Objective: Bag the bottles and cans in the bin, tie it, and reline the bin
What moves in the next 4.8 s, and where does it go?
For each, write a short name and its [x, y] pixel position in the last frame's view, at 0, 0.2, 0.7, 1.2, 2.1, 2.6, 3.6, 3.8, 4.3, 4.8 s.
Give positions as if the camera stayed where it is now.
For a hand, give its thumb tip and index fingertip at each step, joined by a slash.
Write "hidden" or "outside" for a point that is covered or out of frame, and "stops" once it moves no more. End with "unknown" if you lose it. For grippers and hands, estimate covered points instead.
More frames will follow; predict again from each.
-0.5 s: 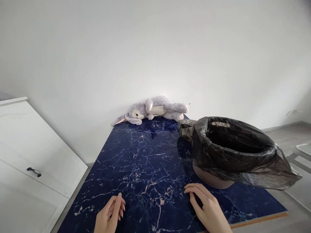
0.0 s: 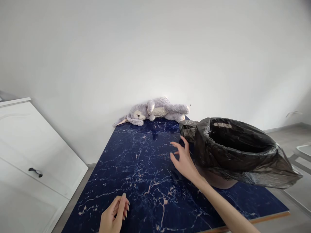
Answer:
small black trash bag: [188, 130] [188, 130] [191, 130] [182, 134] [171, 142] [153, 150] [156, 149] stops
left hand: [127, 198]/[129, 210] [126, 198]/[128, 210] [127, 199]/[128, 210] [127, 199]/[129, 210] [125, 201]/[127, 212] [125, 202]/[127, 210] [127, 205]/[125, 213] [127, 204]/[114, 219] [126, 206]/[111, 221] [124, 205]/[111, 221]
right hand: [172, 153]/[170, 144] [173, 138]/[173, 131] [178, 137]/[178, 132] [162, 148]/[163, 142] [176, 136]/[180, 131] [175, 155]/[175, 153] [178, 164]/[179, 158] [178, 164]/[179, 158] [179, 164]/[179, 157] [180, 161]/[179, 154]

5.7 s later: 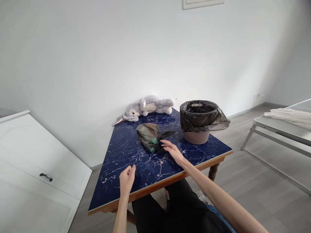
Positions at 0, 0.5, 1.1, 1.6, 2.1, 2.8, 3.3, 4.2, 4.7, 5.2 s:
small black trash bag: [150, 138] [153, 142] [158, 143] [158, 143] [157, 144] [159, 144] [159, 144] [162, 145] stops
left hand: [135, 165]/[128, 176] [135, 165]/[128, 177] [136, 165]/[128, 176] [136, 165]/[128, 176] [136, 165]/[128, 176] [136, 165]/[129, 177] [156, 162]/[157, 157] [148, 160]/[147, 160] [158, 165]/[158, 159] [158, 165]/[153, 167]
right hand: [162, 146]/[160, 141] [162, 162]/[156, 158] [169, 159]/[165, 152] [166, 162]/[161, 153] [166, 163]/[161, 155] [168, 165]/[163, 159] [164, 161]/[164, 160] [171, 152]/[172, 151] [166, 156]/[167, 155] [169, 153]/[172, 155]

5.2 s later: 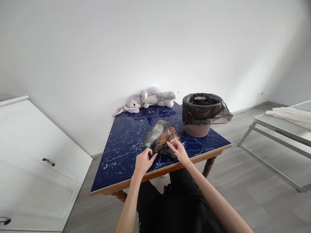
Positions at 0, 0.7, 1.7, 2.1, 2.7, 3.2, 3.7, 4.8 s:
small black trash bag: [161, 137] [159, 138] [161, 139] [154, 145] [153, 150] [152, 149] [150, 146] [148, 145]
orange soda can: hidden hidden hidden [155, 149] [158, 145] [157, 146] [155, 144] [104, 143]
left hand: [156, 154]/[152, 156] [146, 148]/[143, 149] [146, 150]/[146, 154] [136, 148]/[136, 151] [136, 158]/[132, 159] [156, 161]/[156, 155] [153, 152]/[152, 148] [109, 143]/[96, 136]
right hand: [168, 143]/[171, 146] [178, 137]/[180, 140] [157, 156]/[158, 158] [164, 165]/[165, 167] [167, 161]/[167, 151] [166, 152]/[168, 155] [165, 158]/[164, 156] [167, 151]/[166, 150]

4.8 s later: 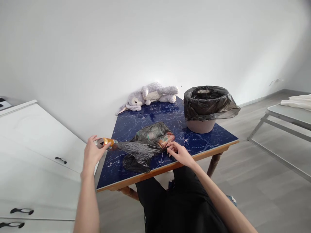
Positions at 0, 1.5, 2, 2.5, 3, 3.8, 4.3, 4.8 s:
small black trash bag: [149, 144] [148, 146] [147, 147] [147, 148] [148, 148] [147, 149] [146, 150] [145, 154]
orange soda can: [105, 143] [114, 142] stops
left hand: [110, 142]/[98, 136] [139, 165]/[142, 166] unknown

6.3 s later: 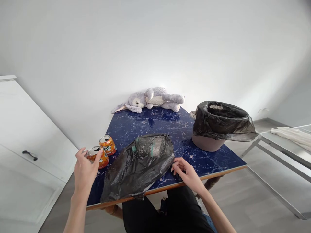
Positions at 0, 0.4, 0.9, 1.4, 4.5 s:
small black trash bag: [141, 166] [141, 166] [141, 166] [141, 166] [143, 157]
orange soda can: [99, 157] [98, 157] [101, 154] [105, 151] [105, 151]
left hand: [102, 150]/[85, 148] [105, 156]/[86, 153] [108, 155]/[92, 153] [97, 179]/[91, 184] unknown
right hand: [174, 164]/[172, 163] [174, 164]/[172, 163] [175, 164]/[173, 162] [176, 164]/[173, 162] [163, 133]/[159, 132]

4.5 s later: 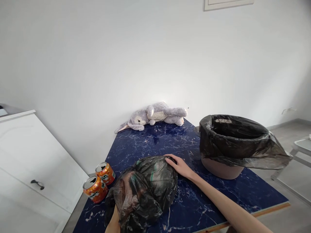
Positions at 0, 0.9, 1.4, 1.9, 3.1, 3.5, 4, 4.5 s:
small black trash bag: [146, 189] [147, 186] [147, 185] [150, 181] [156, 174] [156, 175] [158, 174] [164, 172]
clear water bottle with teal cap: hidden hidden hidden [136, 188] [115, 163] [116, 163] stops
right hand: [166, 159]/[162, 157] [169, 154]/[164, 156] [172, 152]/[167, 153] [179, 146]/[176, 145] [184, 144]/[181, 145] stops

